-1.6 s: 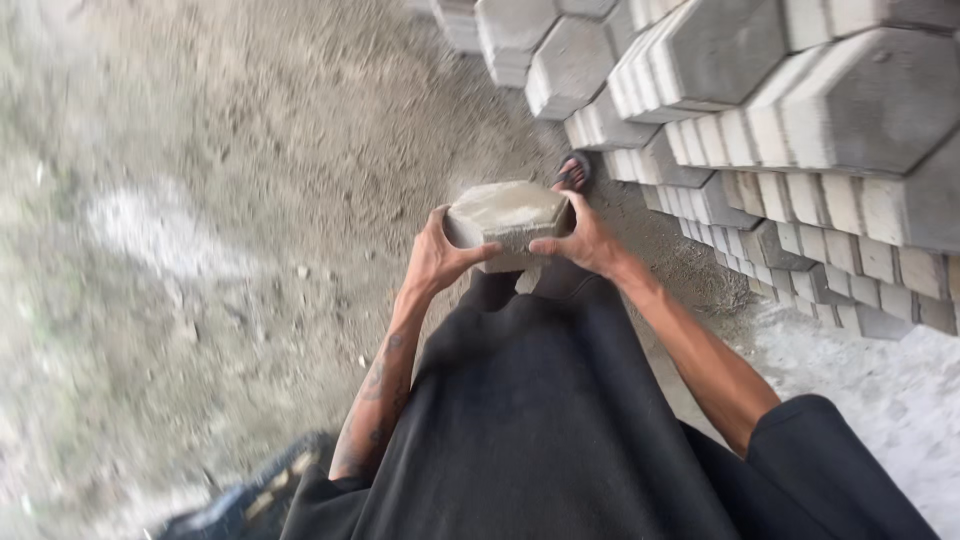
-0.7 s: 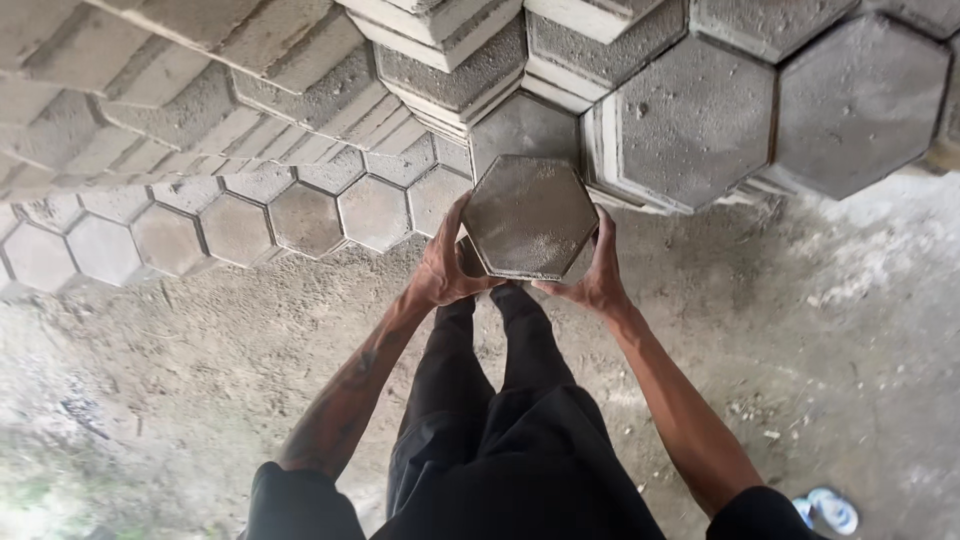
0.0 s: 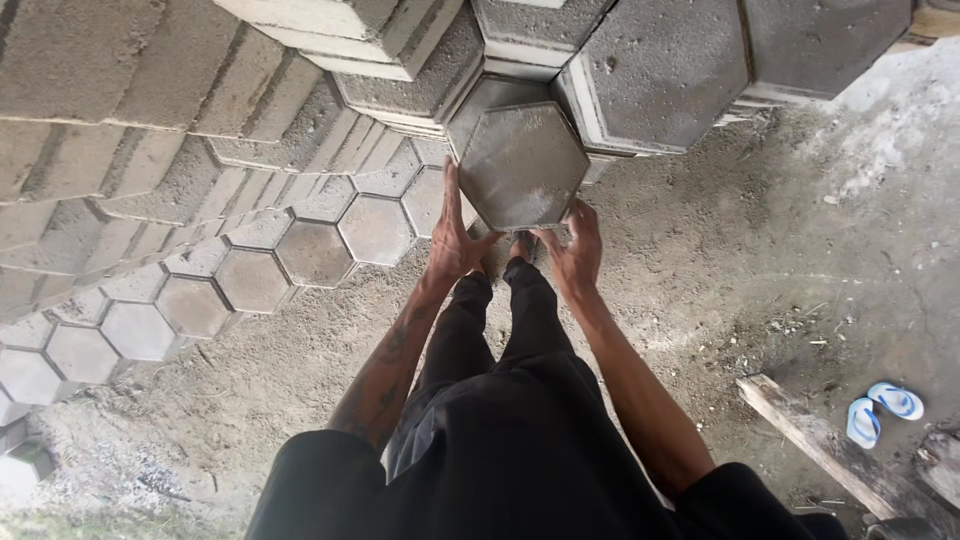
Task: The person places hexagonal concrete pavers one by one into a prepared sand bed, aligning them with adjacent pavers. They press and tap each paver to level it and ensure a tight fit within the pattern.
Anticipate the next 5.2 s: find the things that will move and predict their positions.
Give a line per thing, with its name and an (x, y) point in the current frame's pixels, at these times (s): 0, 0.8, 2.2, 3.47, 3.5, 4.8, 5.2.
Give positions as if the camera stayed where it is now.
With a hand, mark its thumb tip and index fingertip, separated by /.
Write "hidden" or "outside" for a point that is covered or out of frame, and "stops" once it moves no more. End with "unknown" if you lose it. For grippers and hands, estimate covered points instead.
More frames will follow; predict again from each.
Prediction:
gray hexagonal concrete paver: (521, 165) (511, 131) (503, 131) stops
brownish hexagonal concrete paver: hidden hidden outside outside outside (680, 30) (543, 268)
left hand: (507, 232)/(451, 161) (486, 197)/(446, 145) outside (595, 81)/(534, 64) (605, 89)/(542, 70) (677, 149)/(616, 73) (584, 344)/(495, 304)
right hand: (533, 228)/(564, 197) (513, 202)/(542, 186) outside outside outside (708, 130)/outside (614, 315)/(575, 202)

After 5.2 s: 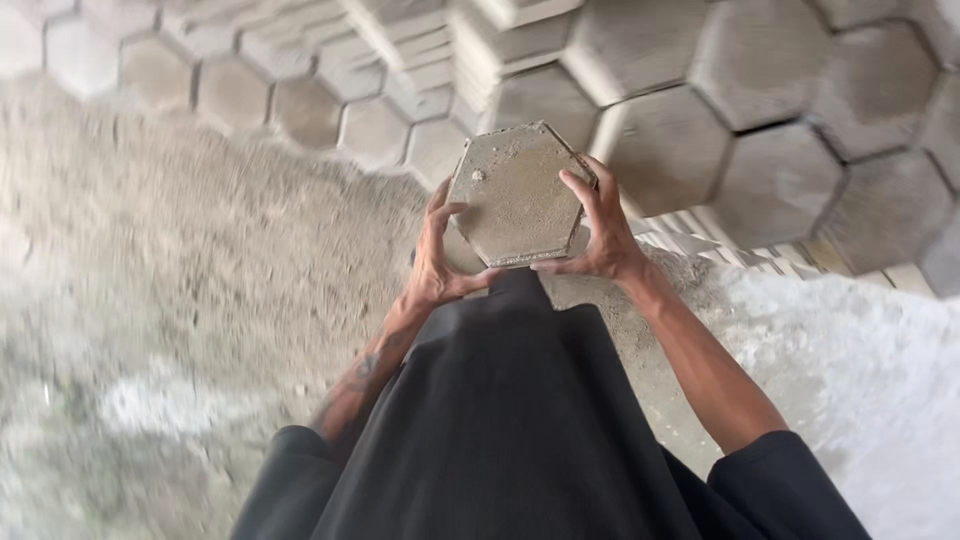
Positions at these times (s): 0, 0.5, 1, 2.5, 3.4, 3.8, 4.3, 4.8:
brownish hexagonal concrete paver: (518, 195) (460, 204) (460, 223) (548, 144) (541, 137) stops
left hand: (503, 275)/(464, 205) (447, 214)/(413, 183) (452, 245)/(426, 191) (494, 147)/(499, 138) (489, 110)/(493, 102) outside outside outside
right hand: (534, 273)/(564, 173) (474, 217)/(498, 180) (459, 258)/(497, 215) (513, 192)/(572, 192) (506, 188)/(551, 195) outside outside outside

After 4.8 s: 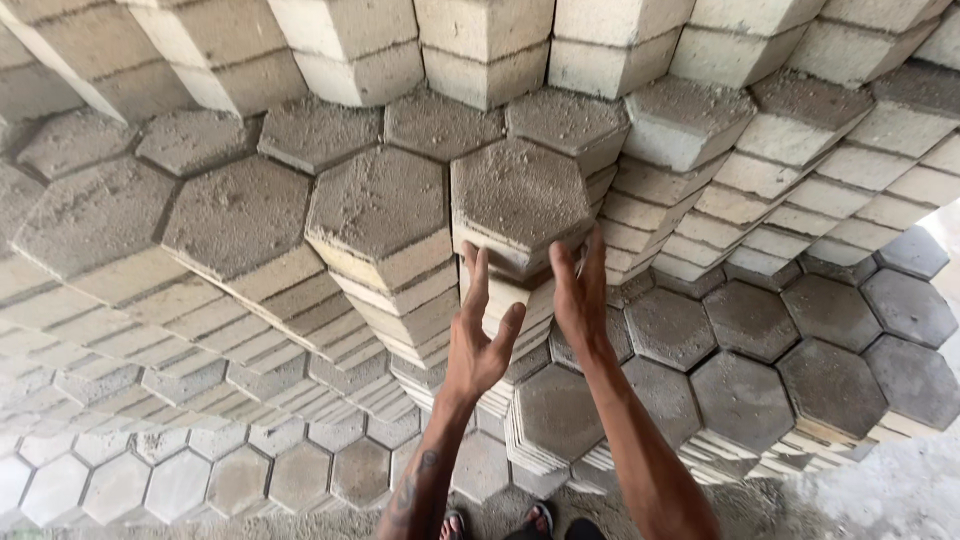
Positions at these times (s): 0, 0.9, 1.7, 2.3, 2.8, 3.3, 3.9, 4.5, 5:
gritty hexagonal concrete paver: (521, 192) (526, 253) (521, 320) outside outside outside (462, 462) (466, 457) (476, 441)
left hand: (523, 308)/(481, 246) (547, 341)/(435, 258) (521, 422)/(427, 313) outside outside outside (435, 451)/(437, 442) (439, 450)/(439, 450) (447, 457)/(451, 458)
right hand: (553, 242)/(591, 218) (574, 320)/(615, 252) (550, 418)/(598, 300) outside outside outside (449, 503)/(477, 471) (450, 495)/(495, 479) (468, 480)/(495, 460)

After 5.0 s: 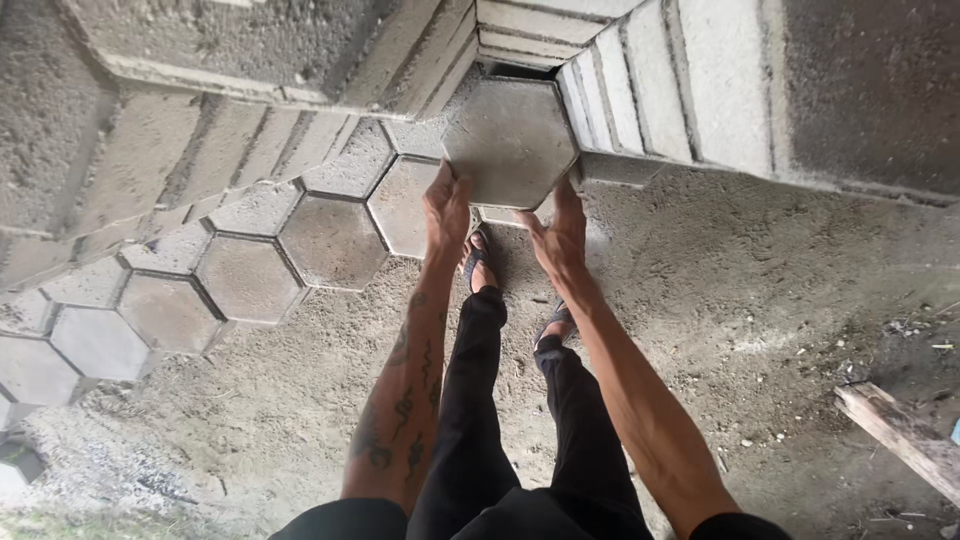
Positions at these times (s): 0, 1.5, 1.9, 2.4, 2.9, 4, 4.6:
left hand: (465, 187)/(473, 186) (462, 390)/(458, 323) unknown
right hand: (516, 214)/(558, 166) (626, 411)/(619, 342) unknown

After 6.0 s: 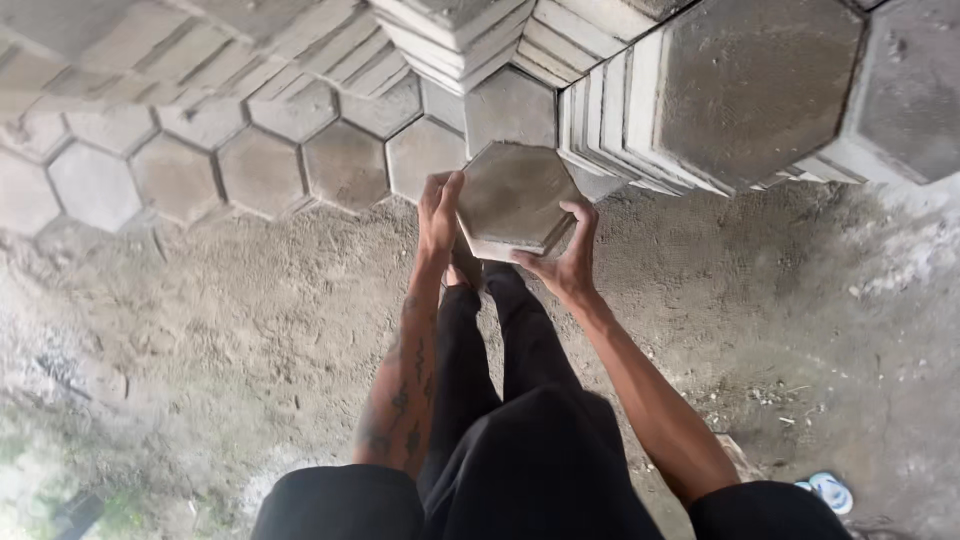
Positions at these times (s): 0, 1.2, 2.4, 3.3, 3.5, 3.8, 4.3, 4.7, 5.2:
dusty hexagonal concrete paver: (514, 195) (502, 165) (512, 117) (686, 109) stops
left hand: (460, 170)/(462, 180) (458, 175)/(461, 169) (480, 134)/(482, 133) (621, 187)/(639, 141) outside unknown
right hand: (511, 255)/(564, 201) (510, 194)/(530, 191) (533, 157)/(548, 166) (737, 200)/(687, 174) outside unknown

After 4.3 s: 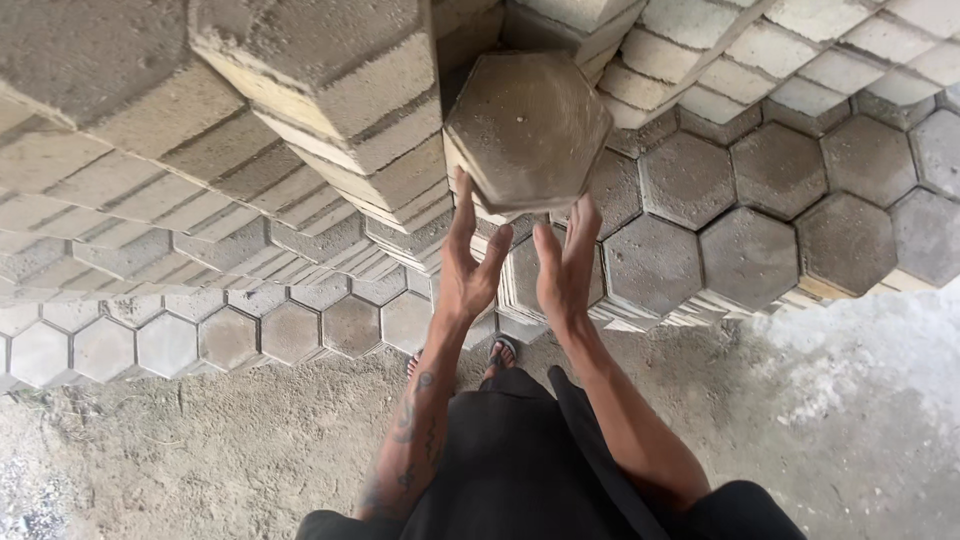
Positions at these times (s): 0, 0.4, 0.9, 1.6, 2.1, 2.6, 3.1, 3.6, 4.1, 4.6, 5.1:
dark brown hexagonal concrete paver: (528, 129) (526, 137) (530, 145) (489, 272) (458, 304) (444, 335) (453, 343) (459, 303) (458, 303) (468, 291) (466, 279)
left hand: (507, 229)/(463, 170) (544, 235)/(454, 177) (546, 236)/(445, 165) (489, 362)/(407, 279) (453, 312)/(433, 294) (439, 337)/(418, 326) (432, 323)/(429, 331) (429, 292)/(433, 289) (434, 308)/(430, 300) (440, 307)/(444, 298) (441, 292)/(444, 294)
right hand: (531, 217)/(582, 172) (615, 157)/(615, 137) (578, 221)/(623, 88) (524, 347)/(571, 233) (459, 317)/(483, 295) (451, 341)/(473, 329) (453, 360)/(480, 335) (451, 342)/(481, 321) (442, 336)/(478, 331) (457, 328)/(486, 315) (458, 321)/(487, 308)

